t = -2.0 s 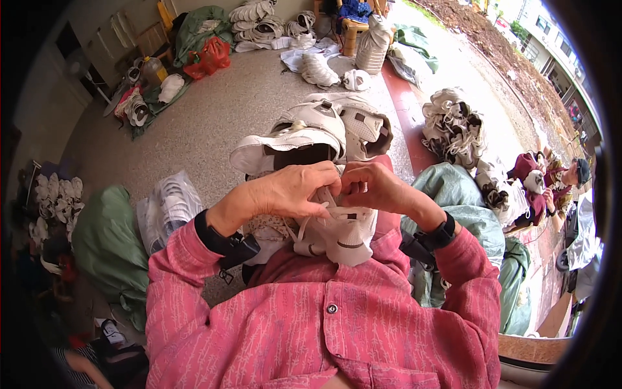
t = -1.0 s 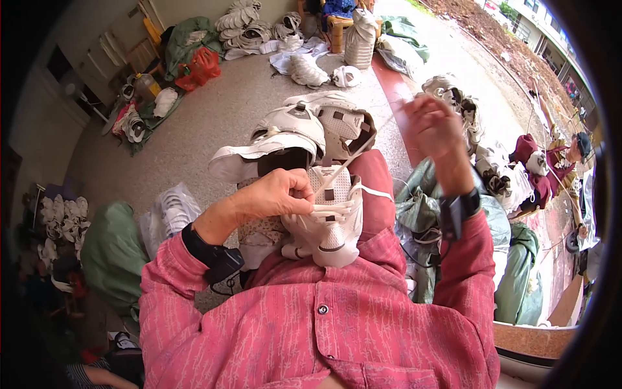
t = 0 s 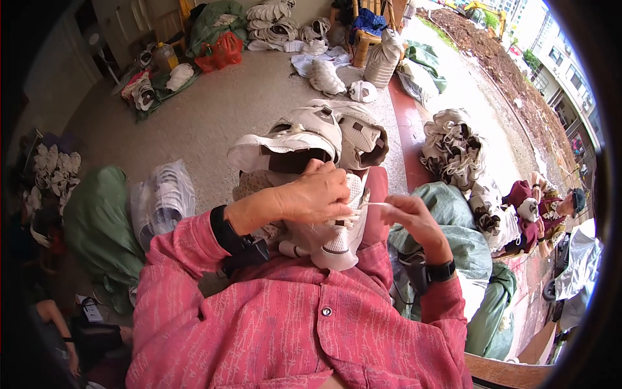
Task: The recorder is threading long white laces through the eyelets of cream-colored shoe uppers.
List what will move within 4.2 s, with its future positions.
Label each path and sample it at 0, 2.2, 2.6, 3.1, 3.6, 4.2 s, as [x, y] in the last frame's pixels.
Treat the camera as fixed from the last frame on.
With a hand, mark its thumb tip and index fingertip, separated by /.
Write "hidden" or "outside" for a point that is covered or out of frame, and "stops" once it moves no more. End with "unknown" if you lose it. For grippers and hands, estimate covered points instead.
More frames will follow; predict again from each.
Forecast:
long white shoelace: [354, 208] [338, 209] [338, 209] [339, 209] [340, 208] [343, 203]
left hand: [346, 220]/[338, 205] [327, 197]/[322, 193] [336, 200]/[334, 195] [334, 194]/[336, 185] [335, 200]/[333, 194] [215, 122]/[213, 122]
right hand: [381, 211]/[386, 220] [352, 204]/[350, 201] [351, 205]/[351, 203] [355, 203]/[355, 197] [354, 204]/[353, 198] [501, 178]/[501, 171]

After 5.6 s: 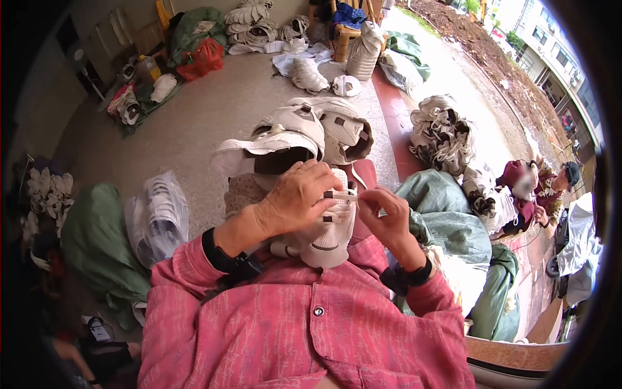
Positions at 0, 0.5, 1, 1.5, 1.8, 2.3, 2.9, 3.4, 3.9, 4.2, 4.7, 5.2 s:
long white shoelace: [339, 200] [346, 202] [348, 202] [347, 202] [348, 204] [336, 205] [329, 208] stops
left hand: [331, 203]/[337, 187] [330, 211]/[326, 199] [335, 204]/[331, 199] [338, 203]/[333, 194] [341, 204]/[338, 197] [330, 193]/[324, 182] [302, 214]/[293, 214] [301, 202]/[292, 209] [313, 177]/[307, 187] [266, 175]/[256, 184] [195, 205]/[197, 211] [153, 200]/[159, 198]
right hand: [361, 204]/[361, 197] [371, 279]/[356, 275] outside outside outside [369, 250]/[363, 245] [360, 206]/[361, 202] [370, 199]/[368, 192] [357, 192]/[363, 193] [370, 201]/[373, 208] [470, 207]/[462, 218] [457, 226]/[456, 220]

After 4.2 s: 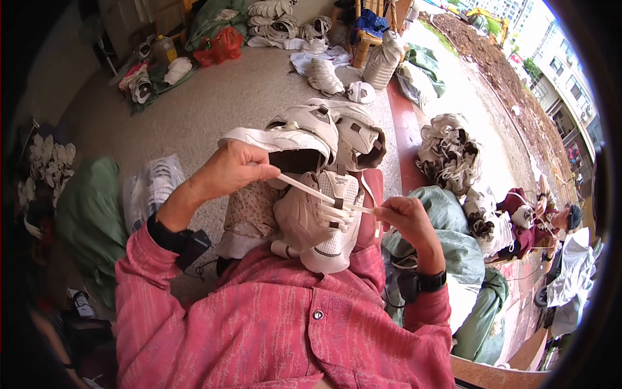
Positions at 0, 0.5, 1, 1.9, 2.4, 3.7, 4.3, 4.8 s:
left hand: [276, 172]/[265, 179] [198, 193]/[199, 199] [156, 182]/[162, 181] [298, 185]/[297, 187] [296, 198]/[295, 200] [307, 201]/[317, 188] [327, 208]/[319, 196] [318, 212]/[314, 210]
right hand: [376, 211]/[378, 218] [472, 229]/[464, 238] [455, 246]/[455, 239] [386, 202]/[378, 205] [364, 211]/[361, 222] [360, 183]/[360, 179] [374, 160]/[370, 158] [444, 150]/[440, 148]

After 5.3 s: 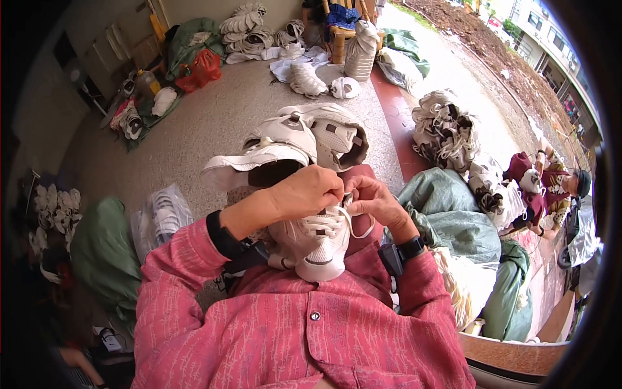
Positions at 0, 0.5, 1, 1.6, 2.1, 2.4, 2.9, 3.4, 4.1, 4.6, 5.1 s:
long white shoelace: [327, 221] [328, 223] [321, 207] [332, 212] [328, 209] [323, 205] [324, 209] [328, 217] [326, 217] [325, 209] [341, 208]
left hand: [335, 202]/[337, 197] [343, 208]/[341, 203] [220, 147]/[218, 144] [323, 205]/[312, 194] [327, 196]/[311, 199] [275, 157]/[267, 170] [304, 196]/[309, 174] [337, 202]/[337, 195] [336, 201]/[332, 190] [327, 184]/[332, 182] [326, 195]/[318, 191]
right hand: [349, 210]/[346, 191] [349, 215]/[351, 195] [350, 195]/[345, 189] [360, 216]/[362, 219] [374, 202]/[366, 204] [369, 207]/[357, 211] [356, 214]/[355, 201] [355, 217]/[352, 221] [350, 212]/[354, 205] [349, 206]/[359, 210] [362, 205]/[364, 203]

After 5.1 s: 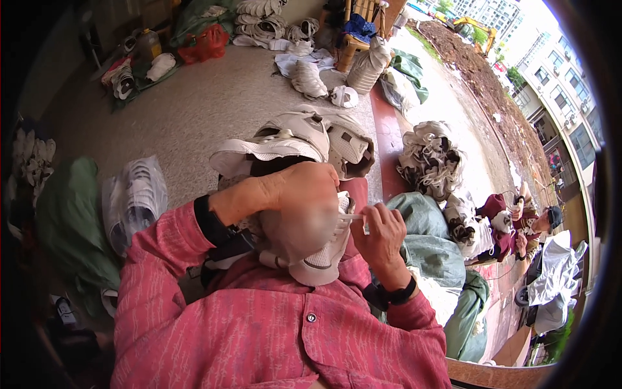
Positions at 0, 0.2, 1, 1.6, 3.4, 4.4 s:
long white shoelace: [344, 217] [326, 216] [329, 207] [314, 209] [324, 215] [324, 216]
left hand: [334, 202]/[324, 196] [323, 193]/[314, 191] [303, 177]/[297, 191] [219, 175]/[225, 177] [287, 201]/[284, 213] [297, 205]/[305, 190]
right hand: [362, 217]/[366, 216] [359, 216]/[359, 195] [395, 208]/[391, 221] [391, 214]/[387, 216] [360, 206]/[358, 223] [359, 196]/[356, 191]

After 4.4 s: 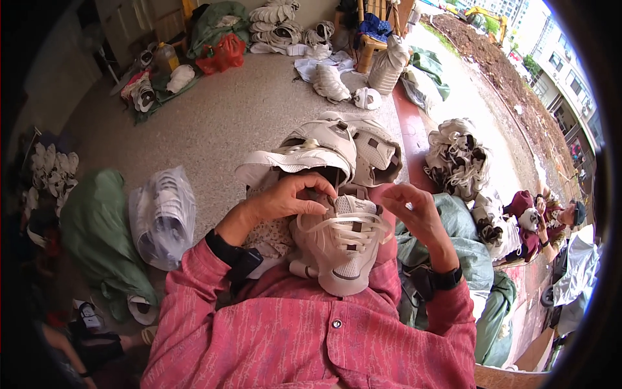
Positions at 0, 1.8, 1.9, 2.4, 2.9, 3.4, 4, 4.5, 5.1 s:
left hand: [324, 215]/[332, 199] [346, 216]/[333, 211] [345, 222]/[337, 215] [345, 195]/[331, 208] [359, 211]/[359, 211] [369, 215]/[373, 211] [318, 140]/[324, 138] [341, 220]/[337, 208] [326, 227]/[327, 214]
right hand: [387, 203]/[383, 198] [361, 189]/[364, 191] [362, 189]/[365, 193] [377, 179]/[380, 187] [380, 225]/[370, 208] [377, 222]/[376, 209] [388, 212]/[380, 208] [385, 231]/[386, 225] [383, 245]/[381, 228]

